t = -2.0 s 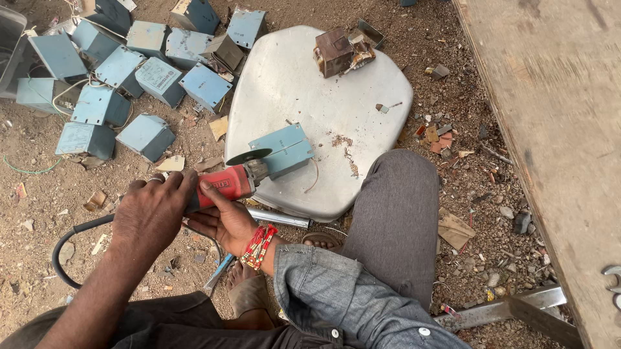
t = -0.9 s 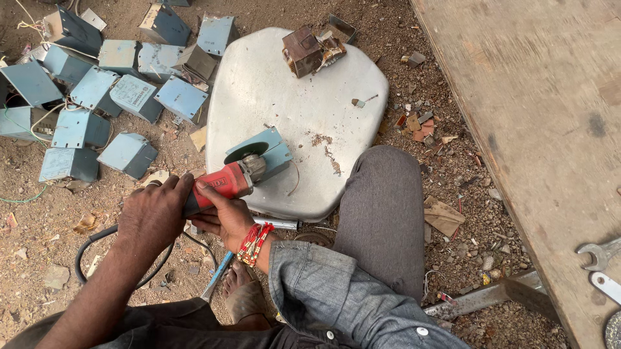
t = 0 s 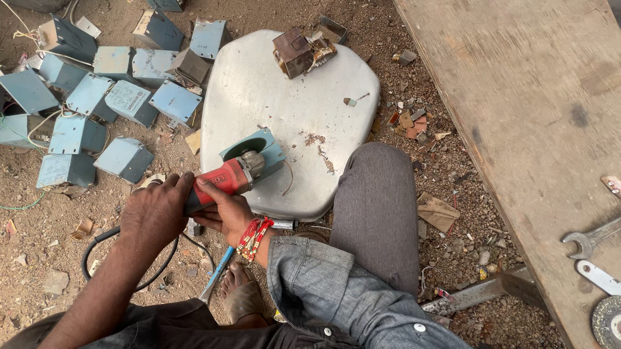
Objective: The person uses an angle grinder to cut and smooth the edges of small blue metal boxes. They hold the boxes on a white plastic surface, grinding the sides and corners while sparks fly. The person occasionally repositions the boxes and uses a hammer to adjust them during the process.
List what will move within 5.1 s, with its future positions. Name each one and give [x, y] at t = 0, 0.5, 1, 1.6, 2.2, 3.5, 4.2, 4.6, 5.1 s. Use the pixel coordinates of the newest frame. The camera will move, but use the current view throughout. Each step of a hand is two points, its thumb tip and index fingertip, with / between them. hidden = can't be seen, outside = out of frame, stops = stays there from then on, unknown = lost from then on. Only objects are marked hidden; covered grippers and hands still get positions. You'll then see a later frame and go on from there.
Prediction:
red and black angle grinder: [215, 184] [167, 210] [157, 210] [156, 208] [170, 207] hidden outside outside outside
blue metal box with flanged plate: [260, 152] [260, 152] [260, 152] [260, 152] [260, 152] [243, 152] [230, 58] stops
steel-handled hammer: [277, 224] [277, 224] [277, 224] [277, 224] [277, 224] [277, 224] [218, 225] stops
blue chisel: [218, 271] [218, 271] [218, 271] [218, 271] [218, 271] [218, 271] [218, 271] [199, 302] [209, 294]
left hand: [179, 213]/[186, 175] [133, 244]/[128, 207] [132, 244]/[122, 205] [128, 238]/[125, 205] [138, 304]/[137, 239] unknown
right hand: [203, 182]/[197, 192] [155, 218]/[149, 227] [147, 214]/[139, 226] [144, 209]/[139, 217] [157, 212]/[162, 206] [257, 167]/[233, 127] [218, 238]/[212, 240] [238, 261]/[234, 254] [245, 257]/[237, 248]

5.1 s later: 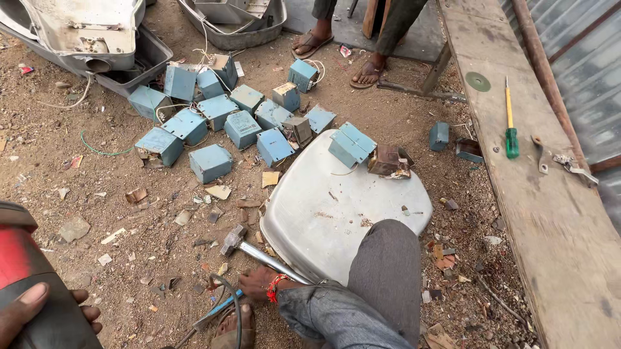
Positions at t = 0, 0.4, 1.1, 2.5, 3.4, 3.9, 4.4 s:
red and black angle grinder: [27, 281] [35, 265] [40, 277] [93, 238] [93, 241] [95, 266] [91, 264]
steel-handled hammer: [260, 255] [260, 255] [251, 257] [280, 288] [300, 109] [298, 101] [298, 101]
blue chisel: [221, 306] [231, 309] [241, 307] [248, 250] [274, 198] [286, 173] [300, 150]
left hand: [43, 283]/[76, 298] [62, 276]/[72, 270] [69, 284]/[78, 271] [113, 241]/[122, 244] [128, 257]/[115, 250] [125, 275]/[130, 277] [114, 275]/[125, 276]
right hand: [250, 294]/[246, 282] [251, 293]/[247, 285] [270, 296]/[268, 290] [260, 278]/[271, 273] [303, 111]/[305, 103] [290, 168]/[294, 161] [275, 245]/[273, 226]

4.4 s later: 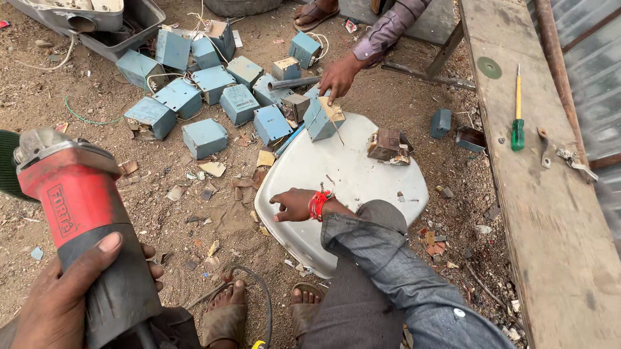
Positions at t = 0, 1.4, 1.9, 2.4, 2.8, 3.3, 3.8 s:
red and black angle grinder: [89, 228] [65, 237] [74, 228] [84, 217] [102, 194] [77, 200] hidden
blue metal box: [205, 139] [205, 139] [210, 126] [207, 128] [249, 121] [310, 189] [314, 190]
left hand: [114, 240]/[124, 242] [59, 260]/[118, 246] unknown
right hand: [275, 220]/[273, 201] [249, 132]/[257, 118] [206, 141]/[193, 108] [203, 140]/[206, 105] [244, 138]/[257, 95] [306, 206]/[312, 166] [341, 178]/[363, 156]

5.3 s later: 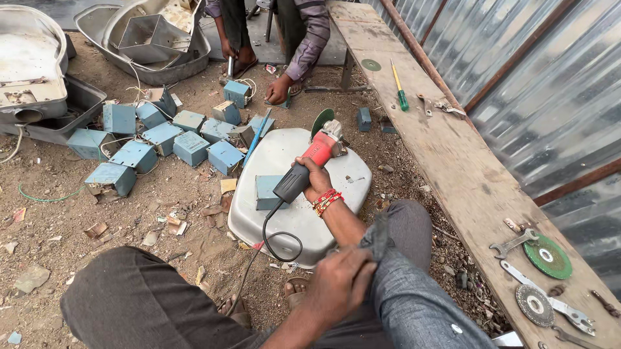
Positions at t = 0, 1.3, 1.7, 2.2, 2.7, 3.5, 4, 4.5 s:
red and black angle grinder: [310, 162] [317, 150] [316, 152] [305, 153] [310, 149] [333, 150] [331, 150] [327, 148]
left hand: [365, 267]/[359, 262] [242, 202]/[228, 196] [267, 202]/[240, 188] [280, 214]/[255, 198] [269, 204]/[244, 180] [259, 206]/[250, 178] [252, 213]/[242, 175] [259, 213]/[245, 181]
right hand: [300, 159]/[301, 159] [311, 148]/[308, 141] [311, 151]/[310, 145] [301, 153]/[299, 148] [306, 148]/[304, 143] [328, 149]/[326, 145] [323, 150]/[324, 146] [321, 147]/[320, 144]

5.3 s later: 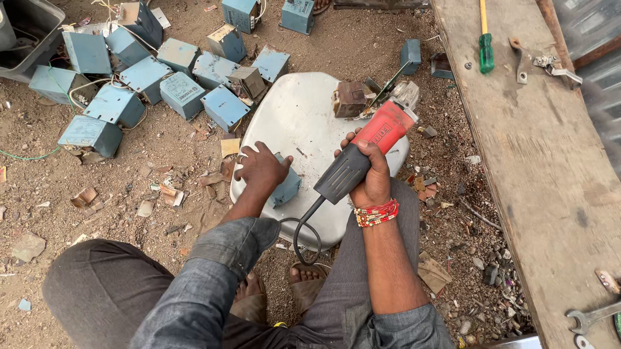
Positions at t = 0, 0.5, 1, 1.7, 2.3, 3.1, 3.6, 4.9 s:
red and black angle grinder: [371, 144] [367, 149] [362, 152] [257, 186] [236, 192] [231, 195] [235, 191] [258, 182]
blue metal box: [282, 184] [296, 196] [301, 170] stops
left hand: [286, 160]/[256, 143] [304, 206]/[319, 173] [301, 190]/[299, 151] [242, 242]/[221, 242] [201, 219]/[216, 181] [189, 213]/[221, 180] [197, 203]/[227, 173] [216, 191]/[248, 163]
right hand: [361, 144]/[359, 132] [360, 146]/[357, 134] [354, 152]/[355, 137] [245, 183]/[249, 170] [233, 195]/[225, 191] [228, 196]/[213, 202] [233, 190]/[216, 196] [253, 181]/[235, 186]

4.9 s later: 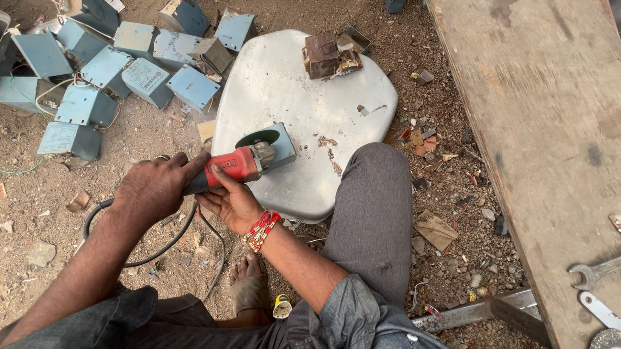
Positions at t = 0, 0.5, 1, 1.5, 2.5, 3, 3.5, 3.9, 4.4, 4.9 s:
red and black angle grinder: [225, 170] [232, 169] [239, 167] [245, 168] [251, 163] [255, 161] [200, 179] [187, 181] [194, 179] [193, 185]
left hand: [179, 188]/[206, 152] [188, 187]/[214, 153] [198, 185]/[221, 152] [200, 187]/[227, 152] [211, 185]/[233, 150] [214, 183]/[239, 146] [157, 200]/[174, 164] [143, 198]/[164, 168] [150, 193]/[176, 163] [151, 196]/[177, 167]
right hand: [218, 169]/[204, 177] [226, 169]/[212, 177] [235, 166]/[220, 175] [240, 166]/[225, 174] [250, 161]/[235, 168] [254, 158]/[239, 165] [189, 182]/[180, 185] [179, 184]/[164, 192] [186, 180]/[169, 189] [187, 183]/[169, 194]

